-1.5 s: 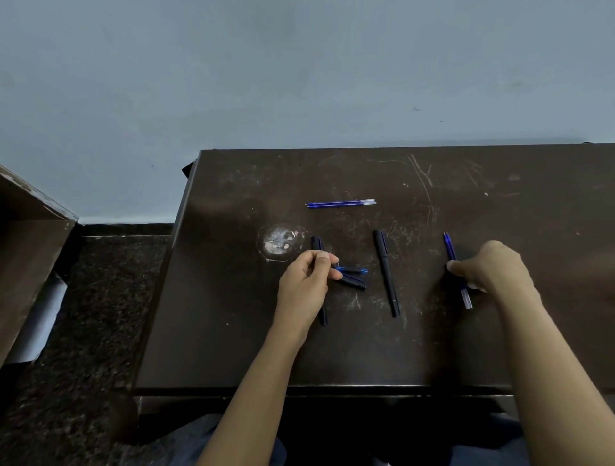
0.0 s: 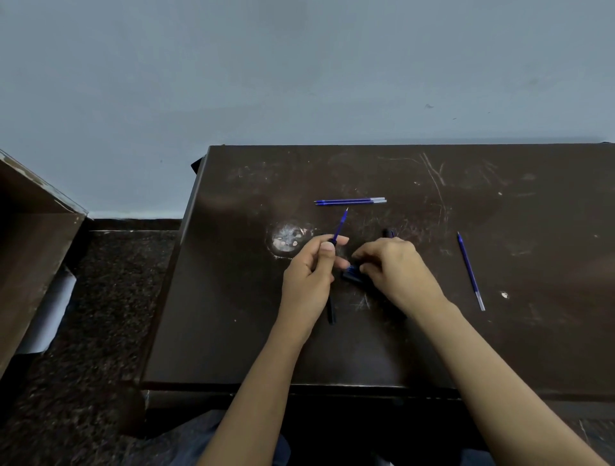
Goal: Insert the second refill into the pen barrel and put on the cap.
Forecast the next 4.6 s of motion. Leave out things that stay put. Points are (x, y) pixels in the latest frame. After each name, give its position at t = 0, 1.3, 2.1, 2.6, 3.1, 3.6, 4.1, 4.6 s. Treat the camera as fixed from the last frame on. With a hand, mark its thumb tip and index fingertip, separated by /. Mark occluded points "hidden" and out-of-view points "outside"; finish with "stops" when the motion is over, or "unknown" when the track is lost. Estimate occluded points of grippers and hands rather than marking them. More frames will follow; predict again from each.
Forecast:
black pen barrel: (332, 243) (339, 258) (343, 263) (327, 271) (333, 265) (340, 261) (332, 267) (320, 266)
blue ink refill: (341, 224) (352, 243) (354, 248) hidden hidden hidden hidden hidden
black pen grip with blue tip: (356, 269) (369, 222) (369, 228) (354, 241) stops
left hand: (330, 241)/(348, 239) (337, 254)/(354, 248) (337, 253)/(356, 249) (340, 256)/(354, 262) (344, 255)/(346, 252) (336, 251)/(351, 257) (349, 263)/(344, 254) (339, 247)/(341, 247)
right hand: (365, 264)/(353, 253) (367, 226)/(361, 217) (366, 233)/(360, 225) (352, 245)/(347, 237) stops

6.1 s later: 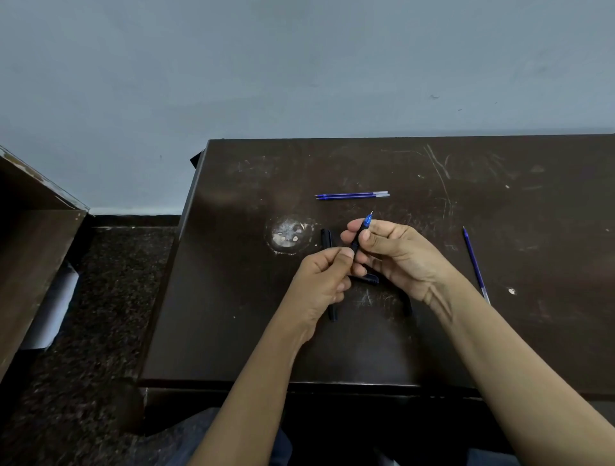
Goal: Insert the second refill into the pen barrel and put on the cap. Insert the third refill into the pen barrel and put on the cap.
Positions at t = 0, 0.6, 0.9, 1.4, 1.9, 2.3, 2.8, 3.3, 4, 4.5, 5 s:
black pen barrel: (351, 254) (328, 241) (329, 244) (344, 254) (347, 256) (332, 264) (350, 254) (386, 284) (389, 286) (391, 288) (393, 291)
black pen grip with blue tip: (364, 228) (335, 220) (337, 223) (358, 235) (360, 241) hidden hidden hidden hidden hidden hidden
black pen cap: (365, 278) (365, 278) (356, 272) (385, 221) (380, 225) (356, 235) (357, 226) (378, 235) (381, 237) (381, 234) (382, 231)
black pen barrel: (332, 311) (332, 311) (332, 311) (332, 311) (332, 311) (332, 311) (332, 311) (332, 311) (332, 311) (332, 311) (328, 265)
left hand: (350, 248)/(368, 261) (328, 242)/(338, 239) (327, 243)/(335, 227) (343, 250)/(352, 238) (343, 252)/(354, 248) (341, 251)/(353, 261) (345, 255)/(356, 258) (355, 266)/(362, 252) (355, 263)/(360, 258) (319, 253)/(318, 245) (320, 264)/(313, 250)
right hand: (359, 236)/(347, 228) (347, 251)/(352, 236) (347, 273)/(349, 262) (381, 222)/(362, 212) (370, 235)/(365, 214) (346, 242)/(353, 225) (345, 238)/(363, 221) (374, 249)/(381, 238) (378, 247)/(388, 241) (351, 247)/(359, 245) (334, 269)/(328, 263)

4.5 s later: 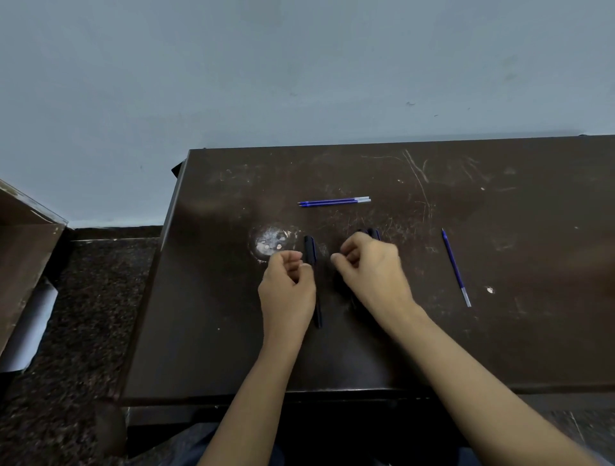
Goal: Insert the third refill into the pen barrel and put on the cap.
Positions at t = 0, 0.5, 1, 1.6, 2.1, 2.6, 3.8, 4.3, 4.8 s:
black pen barrel: (317, 303) (305, 275) (316, 276) (313, 273) (308, 273) (293, 272) (312, 280) (313, 268) (308, 272)
black pen cap: (309, 250) (307, 253) (335, 248) (334, 244) (366, 219) (326, 265) hidden hidden hidden
black pen grip with blue tip: hidden hidden hidden hidden (322, 250) (304, 239) (337, 230) (338, 238) (338, 239)
left hand: (303, 261)/(302, 252) (304, 271)/(297, 258) (325, 268)/(335, 265) (322, 262)/(334, 266) (321, 259)/(333, 274) (304, 252)/(315, 255) (328, 250)/(346, 266) (331, 255)/(332, 256) (329, 256)/(340, 265)
right hand: (334, 253)/(342, 251) (318, 276)/(312, 269) (325, 248)/(335, 270) (324, 255)/(320, 267) (359, 222)/(347, 224) (329, 263)/(335, 253) (329, 234)/(315, 229) (338, 238)/(331, 226) (328, 241)/(326, 237)

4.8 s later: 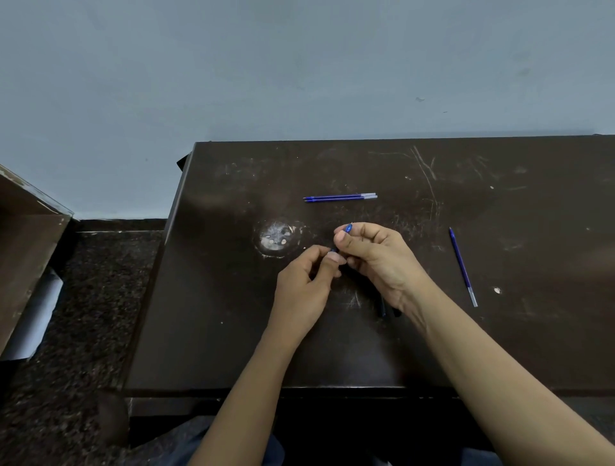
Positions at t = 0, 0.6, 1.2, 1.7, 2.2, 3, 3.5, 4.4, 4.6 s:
black pen barrel: (318, 265) (317, 263) (315, 266) (307, 263) (314, 263) (308, 262) stops
black pen grip with blue tip: (344, 234) (342, 238) (378, 209) (342, 250) (347, 250) (356, 249) stops
blue ink refill: hidden hidden (345, 241) (329, 235) (342, 233) (328, 211) (322, 202) (338, 201) (338, 201)
left hand: (335, 252)/(345, 261) (327, 248)/(337, 257) (327, 250)/(344, 255) (316, 247)/(332, 249) (327, 249)/(343, 252) (319, 249)/(335, 254) (319, 249)/(336, 253) (316, 248)/(332, 251) (315, 251)/(330, 251)
right hand: (333, 237)/(332, 233) (344, 244)/(333, 226) (375, 212)/(370, 196) (344, 253)/(342, 242) (335, 234)/(329, 238) (342, 206)/(337, 203) (333, 197)/(332, 189) (376, 182)/(378, 172) (446, 227)/(474, 213)

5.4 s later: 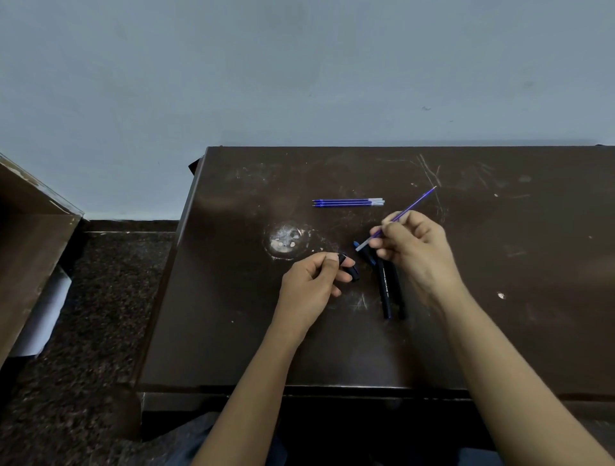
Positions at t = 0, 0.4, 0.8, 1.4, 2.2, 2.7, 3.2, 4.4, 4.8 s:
black pen barrel: (339, 258) (338, 261) (334, 262) (328, 251) (330, 255) (332, 258) (334, 257) (331, 260) (328, 260)
black pen grip with blue tip: (366, 255) (364, 253) (362, 251) (360, 248) (373, 218) (370, 217) (365, 219) (346, 239) (344, 240)
blue ink refill: (396, 218) (378, 222) (367, 222) (342, 229) (345, 236) (345, 241) (344, 240) hidden hidden
left hand: (332, 251)/(353, 259) (331, 254)/(351, 260) (329, 253)/(349, 262) (322, 248)/(338, 242) (324, 251)/(342, 244) (324, 253)/(342, 248) (327, 251)/(343, 258) stops
right hand: (385, 226)/(382, 222) (370, 232)/(364, 228) (360, 230)/(357, 229) (365, 251)/(361, 241) (370, 218)/(366, 216) (364, 217)/(363, 217) (360, 222)/(358, 220) (344, 243)/(339, 236) (339, 242)/(336, 239)

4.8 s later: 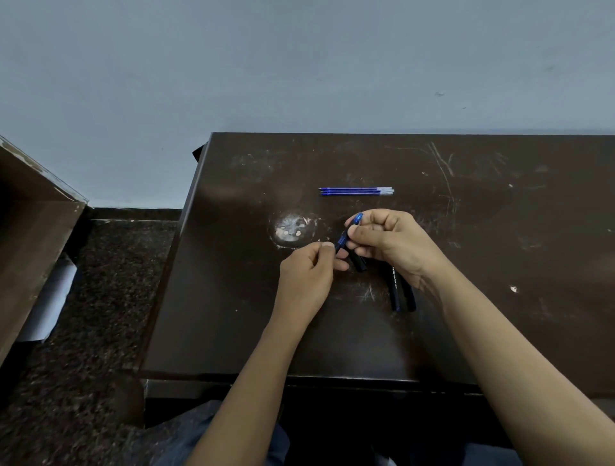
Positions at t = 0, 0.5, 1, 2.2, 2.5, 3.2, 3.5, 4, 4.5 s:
black pen barrel: (335, 250) (338, 249) (329, 254) (347, 246) (348, 248) (358, 273) (360, 271) (351, 243) (329, 242)
black pen grip with blue tip: (352, 229) (353, 228) (357, 225) (365, 220) (363, 222) (370, 221) (376, 219) (363, 219) (340, 222)
left hand: (331, 240)/(349, 250) (333, 242)/(350, 252) (342, 247)/(344, 243) (355, 235)/(351, 238) (359, 240)/(359, 244) (363, 241)/(389, 249) (368, 242)/(381, 250) (348, 238)/(366, 253) (333, 240)/(342, 233)
right hand: (347, 231)/(344, 228) (348, 233)/(346, 227) (348, 229)/(349, 233) (355, 224)/(358, 231) (353, 227)/(360, 235) (366, 227)/(346, 217) (373, 229)/(363, 221) (352, 228)/(350, 224) (356, 246)/(356, 226)

